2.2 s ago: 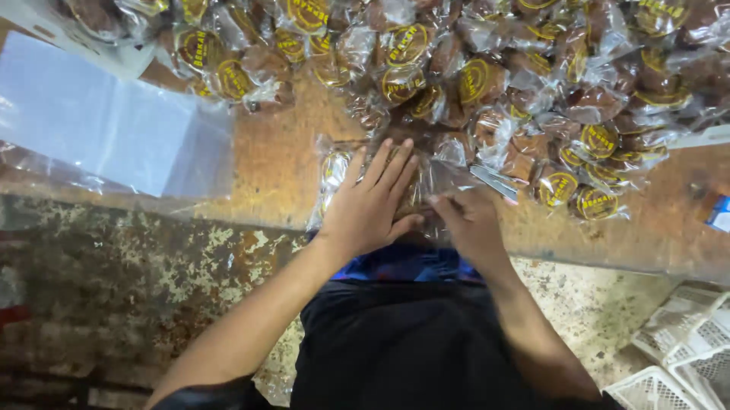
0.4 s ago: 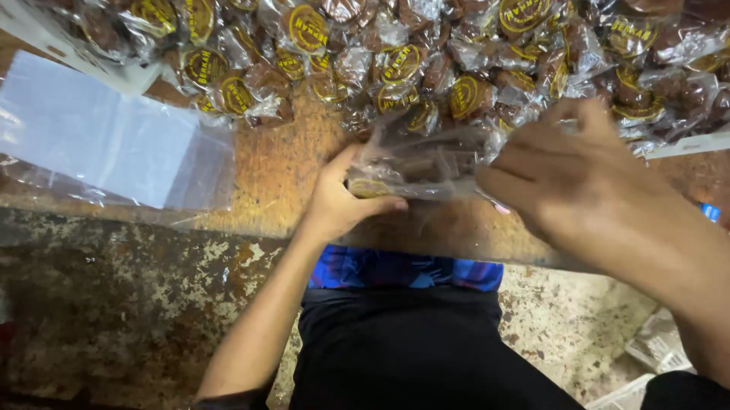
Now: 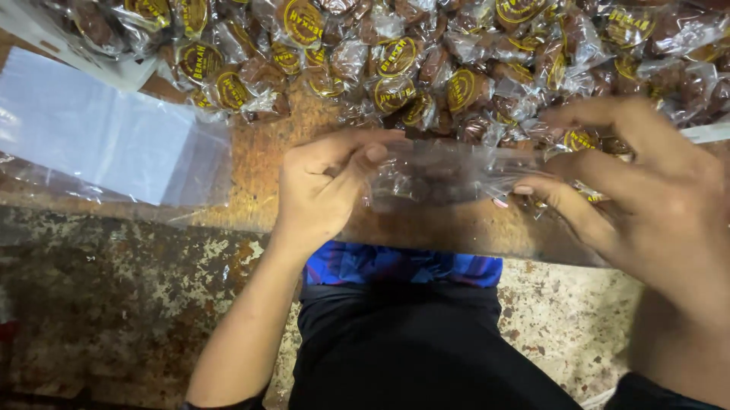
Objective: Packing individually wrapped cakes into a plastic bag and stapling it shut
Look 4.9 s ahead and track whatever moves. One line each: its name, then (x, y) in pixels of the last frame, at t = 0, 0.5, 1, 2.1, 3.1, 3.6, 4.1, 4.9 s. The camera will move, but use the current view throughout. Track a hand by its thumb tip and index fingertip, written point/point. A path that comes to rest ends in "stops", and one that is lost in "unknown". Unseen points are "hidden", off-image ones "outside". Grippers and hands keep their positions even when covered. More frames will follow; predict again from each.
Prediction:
clear plastic bag filled with cakes: (431, 173) (425, 169) (433, 177) (448, 155) (453, 183) (450, 151) (435, 164) (436, 158)
left hand: (385, 149)/(399, 140) (392, 141)/(412, 149) (401, 134)/(421, 143) (397, 131)/(414, 146) (438, 179)/(442, 185) (445, 143)/(430, 118) (436, 171)/(433, 160) (429, 147)/(422, 129)
right hand: (522, 188)/(548, 167) (446, 158)/(445, 147) (457, 180)/(456, 171) (509, 144)/(528, 141) (445, 187)/(441, 168) (481, 139)/(492, 135) (446, 172)/(450, 169) (443, 165)/(453, 150)

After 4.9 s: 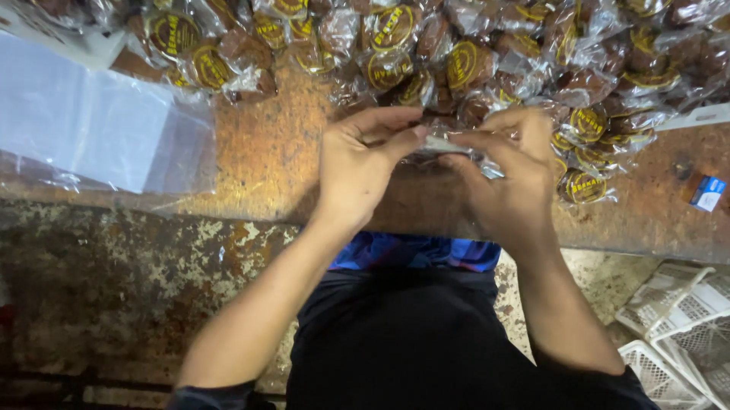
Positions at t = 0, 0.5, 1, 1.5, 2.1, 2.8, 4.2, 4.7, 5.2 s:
clear plastic bag filled with cakes: (433, 146) (438, 158) (444, 161) (430, 162) (417, 165) (384, 131) (440, 180) hidden hidden
small metal stapler: (490, 169) (490, 169) (560, 149) (478, 188) (454, 186) (477, 167) hidden (478, 174) (478, 174)
left hand: (425, 133)/(418, 114) (428, 173)/(420, 160) (436, 166)/(428, 159) (437, 176)/(423, 168) (415, 182)/(413, 161) (353, 131)/(362, 138) (324, 180)/(331, 166) (182, 163)/(167, 147) (106, 166)/(114, 161)
right hand: (441, 154)/(452, 138) (505, 137)/(519, 145) (518, 184)/(530, 154) (445, 192)/(456, 173) (419, 198)/(427, 178) (466, 176)/(487, 155) (463, 173)/(459, 152) (476, 109)/(483, 70) (533, 185)/(536, 180)

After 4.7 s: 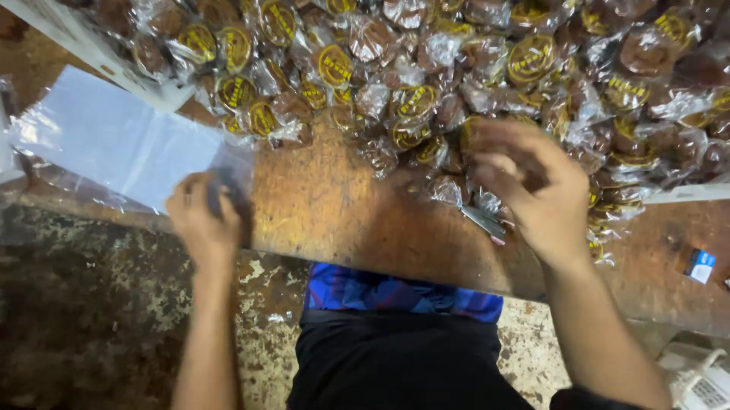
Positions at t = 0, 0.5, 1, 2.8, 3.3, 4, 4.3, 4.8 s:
clear plastic bag: hidden (155, 155) (154, 161) (305, 166) (298, 179) (291, 178) (295, 175) (301, 175)
left hand: (225, 191)/(215, 176) (158, 188)/(164, 185) (166, 182)/(153, 172) (332, 193)/(332, 200) (321, 202)/(324, 203) (325, 197)/(330, 193) (335, 195)/(332, 194) (347, 200)/(336, 211)
right hand: (487, 166)/(494, 136) (534, 238)/(537, 234) (508, 230)/(514, 225) unknown

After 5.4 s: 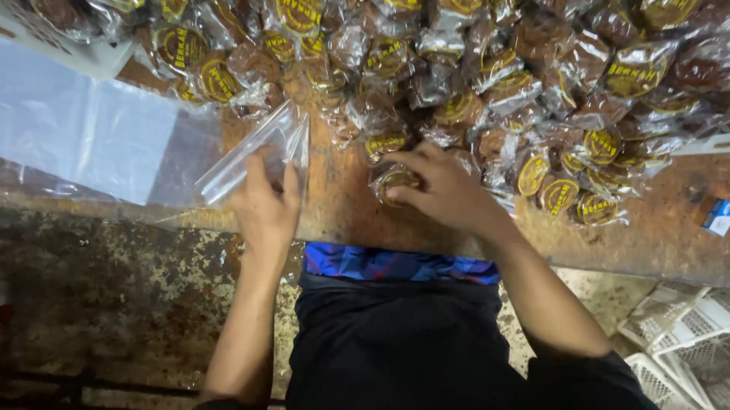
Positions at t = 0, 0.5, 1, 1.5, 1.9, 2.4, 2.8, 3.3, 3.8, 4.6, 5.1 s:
clear plastic bag: (260, 159) (274, 163) (282, 163) (300, 172) (299, 182) (319, 192) (325, 188) (317, 192) (317, 192) (297, 197) (311, 205)
wrapped brown cake with yellow label: (396, 183) (391, 203) (416, 188) (388, 195) (373, 203) (378, 204) (379, 200) (380, 203) (380, 203) (380, 203) (362, 192)
wrapped brown cake with yellow label: hidden hidden hidden hidden hidden hidden hidden hidden (559, 57) (427, 215) (418, 203)
left hand: (294, 170)/(278, 158) (326, 187)/(327, 163) (332, 184)/(337, 178) (350, 207)/(365, 156) (364, 235)/(367, 147) (379, 157)/(382, 141) (337, 148)/(345, 148) outside (503, 37)/(488, 1) (374, 169)/(366, 151) (364, 156)/(355, 150)
right hand: (386, 196)/(386, 158) (380, 217)/(364, 198) (405, 216)/(408, 201) (395, 205)/(394, 170) (381, 217)/(366, 203) (385, 200)/(378, 189) (366, 213)/(377, 177) unknown

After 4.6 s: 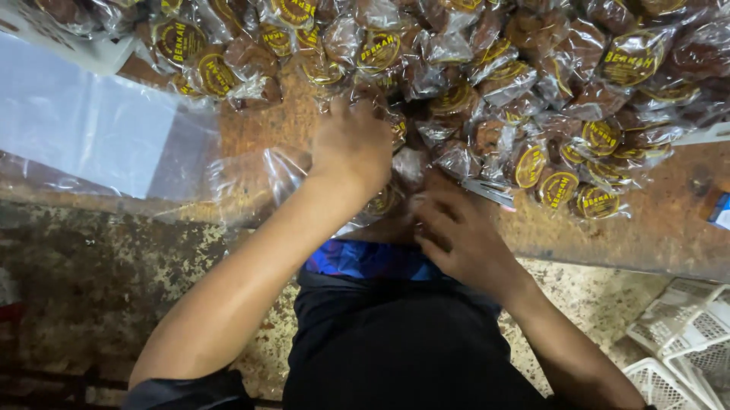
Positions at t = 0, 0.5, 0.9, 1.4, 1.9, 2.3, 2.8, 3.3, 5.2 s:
clear plastic bag: (297, 188) (310, 197) (316, 195) (307, 182) (298, 161) (294, 159) (312, 167) (323, 172) (300, 157)
wrapped brown cake with yellow label: (379, 203) (361, 185) (359, 180) (333, 203) (313, 191) hidden hidden hidden (291, 175)
wrapped brown cake with yellow label: (424, 205) (414, 192) (377, 138) (375, 159) (357, 156) (342, 154) (323, 151) (298, 133) (298, 133)
left hand: (374, 161)/(366, 144) (364, 148)/(355, 143) (363, 137)/(352, 144) (375, 142)/(369, 150) (341, 121)/(346, 121) (353, 122)/(358, 121) (339, 170)/(325, 127) (347, 161)/(325, 118) (388, 120)/(386, 87)
right hand: (416, 233)/(414, 203) (425, 203)/(433, 168) (367, 155)/(395, 129) (363, 168)/(360, 148) (346, 147)/(348, 148) (365, 164)/(352, 153) (368, 192)/(341, 169) (447, 129)/(446, 117) unknown

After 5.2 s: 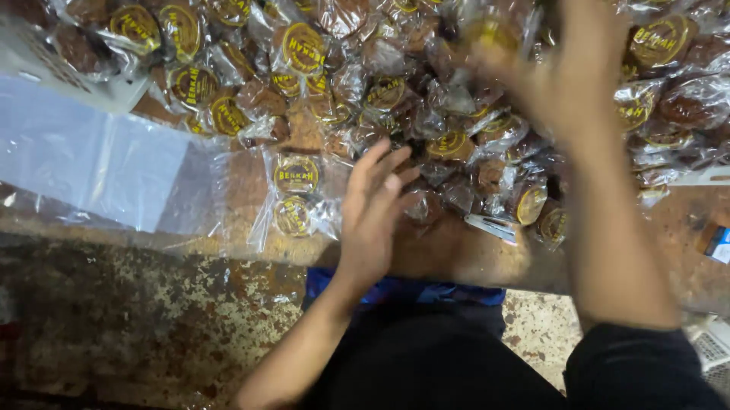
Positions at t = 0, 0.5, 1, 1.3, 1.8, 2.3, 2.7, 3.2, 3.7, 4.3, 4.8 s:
clear plastic bag: (302, 199) (302, 199) (310, 205) (308, 210) (308, 208) (303, 209) (301, 209) (311, 209) (335, 218) (369, 236) (375, 226)
wrapped brown cake with yellow label: (292, 215) (292, 215) (292, 215) (292, 215) (292, 215) (292, 215) (292, 215) (292, 215) (309, 229) (310, 225) hidden
wrapped brown cake with yellow label: (297, 174) (297, 174) (297, 174) (297, 174) (297, 174) (297, 174) (297, 174) (297, 174) (317, 197) (324, 196) (314, 180)
wrapped brown cake with yellow label: hidden (472, 264) (452, 259) (382, 229) (413, 240) (389, 236) (399, 228) (387, 223) (355, 216) (353, 215) (350, 212)
left hand: (393, 179)/(390, 144) (445, 234)/(451, 213) (364, 237)/(344, 195) (354, 257)/(358, 186) (340, 251)/(355, 186) (340, 271)/(370, 196) (346, 248)/(348, 207) (343, 268)/(369, 201) (390, 264)/(408, 216) (452, 316)/(480, 291) (352, 215)/(337, 172)

